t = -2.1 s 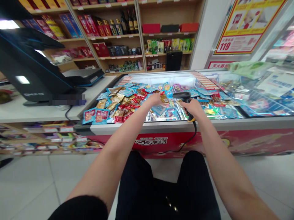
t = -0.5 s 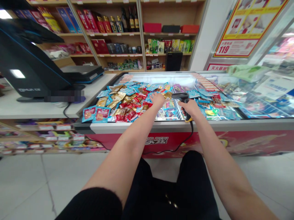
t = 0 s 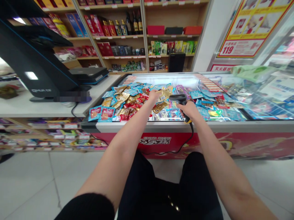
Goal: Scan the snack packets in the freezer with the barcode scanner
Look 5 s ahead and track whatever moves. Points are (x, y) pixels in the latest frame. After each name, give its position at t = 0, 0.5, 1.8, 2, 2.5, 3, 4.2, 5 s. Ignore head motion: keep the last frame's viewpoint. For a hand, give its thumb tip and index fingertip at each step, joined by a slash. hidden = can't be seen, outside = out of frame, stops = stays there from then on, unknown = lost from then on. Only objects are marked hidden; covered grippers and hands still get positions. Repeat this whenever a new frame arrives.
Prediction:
black barcode scanner: (181, 100) (173, 100) (213, 95) (219, 96) (199, 98) (175, 99) (174, 97) (185, 99)
gold snack packet: (164, 94) (157, 94) (200, 84) (203, 90) (210, 95) stops
blue snack packet: hidden hidden hidden hidden hidden (157, 97) (156, 92) (166, 94)
left hand: (161, 94)/(160, 93) (155, 93)/(153, 93) (194, 87)/(192, 83) (199, 91)/(198, 86) (173, 95)/(173, 91) (157, 98)/(150, 97) (155, 93)/(152, 94) (164, 97)/(163, 95)
right hand: (176, 106)/(179, 107) (169, 107)/(173, 110) (205, 100)/(208, 101) (210, 101)/(214, 103) (193, 103)/(196, 104) (171, 106)/(173, 106) (170, 105)/(173, 106) (180, 104)/(183, 105)

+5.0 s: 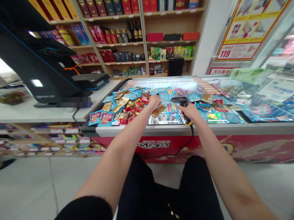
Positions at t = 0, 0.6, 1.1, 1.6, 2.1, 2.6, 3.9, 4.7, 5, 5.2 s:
black barcode scanner: (183, 102) (217, 97) (198, 101) (178, 102) (174, 102) (173, 99) (184, 99) (214, 99) (194, 99) (182, 101)
blue snack packet: (164, 98) (198, 94) (197, 96) (196, 97) (196, 97) (196, 97) (196, 97) hidden hidden hidden
gold snack packet: hidden hidden hidden hidden (162, 103) hidden (164, 96) (196, 96) (202, 96) (202, 96)
left hand: (163, 100)/(161, 99) (191, 96)/(191, 93) (174, 101)/(172, 98) unknown
right hand: (178, 108)/(181, 108) (209, 102)/(212, 104) (192, 106)/(195, 107) (174, 108)/(176, 109) (170, 108)/(173, 108) (170, 106)/(172, 108) (180, 104)/(183, 107) (206, 104)/(209, 107) (189, 105)/(192, 107) (178, 106)/(180, 108)

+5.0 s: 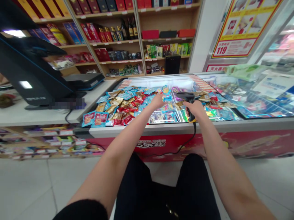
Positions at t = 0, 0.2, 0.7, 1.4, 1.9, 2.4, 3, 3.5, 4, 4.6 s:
black barcode scanner: (188, 98) (176, 99) (167, 100) (167, 99) (163, 101) (163, 102) (167, 102) (196, 96) (206, 98) (167, 101)
red snack packet: hidden hidden (150, 108) (148, 97) (145, 92) (145, 92) (148, 93) (175, 91) hidden hidden
left hand: (167, 104)/(166, 97) (155, 112)/(153, 103) (152, 112)/(146, 104) (151, 102)/(148, 99) (147, 96)/(148, 96) (148, 96)/(148, 94) (151, 97)/(151, 96) (176, 93)/(177, 91) (179, 95)/(180, 90) (143, 104)/(140, 101)
right hand: (183, 103)/(186, 105) (172, 105)/(174, 107) (164, 106)/(166, 108) (165, 106)/(166, 107) (160, 108)/(163, 109) (160, 109)/(163, 112) (165, 109)/(167, 110) (191, 102)/(194, 104) (199, 104)/(201, 105) (164, 107)/(166, 110)

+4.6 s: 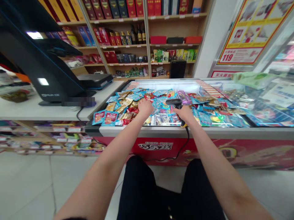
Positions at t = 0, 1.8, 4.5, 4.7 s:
black barcode scanner: (177, 104) (176, 104) (197, 104) (186, 105)
red snack packet: (146, 101) (151, 98) (187, 98) (187, 98)
left hand: (152, 106)/(149, 103) (155, 103)/(154, 101) (172, 102)/(172, 100) (161, 107)/(160, 103)
right hand: (173, 110)/(176, 112) (172, 111)/(175, 113) (192, 109)/(195, 109) (181, 110)/(184, 111)

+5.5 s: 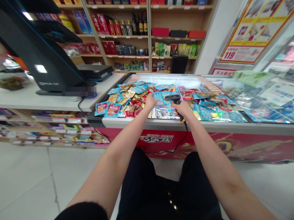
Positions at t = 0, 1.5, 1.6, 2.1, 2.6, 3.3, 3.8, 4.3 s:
black barcode scanner: (175, 100) (179, 99) (179, 99) (183, 99) (205, 98) (209, 99) (181, 98) (172, 98)
blue snack packet: (158, 97) (159, 91) (160, 91) (162, 92) (183, 94) (192, 101) hidden hidden
left hand: (159, 102)/(156, 97) (160, 97)/(159, 95) (160, 97)/(159, 95) (163, 97)/(161, 96) (182, 97)/(181, 92) (185, 100)/(185, 95) (157, 98)/(153, 94) (158, 100)/(155, 94)
right hand: (171, 106)/(174, 107) (176, 105)/(179, 107) (177, 105)/(179, 108) (179, 105)/(182, 107) (200, 103)/(203, 104) (203, 104)/(206, 105) (177, 104)/(179, 105) (169, 104)/(171, 105)

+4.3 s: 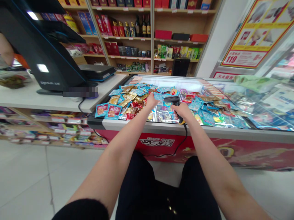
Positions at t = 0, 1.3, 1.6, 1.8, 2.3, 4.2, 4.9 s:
black barcode scanner: (175, 101) (180, 99) (185, 100) (194, 101) (221, 100) (182, 101) (181, 95)
blue snack packet: (158, 97) (161, 94) (170, 96) (174, 97) (202, 97) hidden hidden
right hand: (171, 108)/(174, 108) (176, 105)/(179, 107) (181, 106)/(185, 108) (189, 106)/(192, 107) (214, 104)/(217, 107) (177, 106)/(181, 106) (176, 100)/(178, 102)

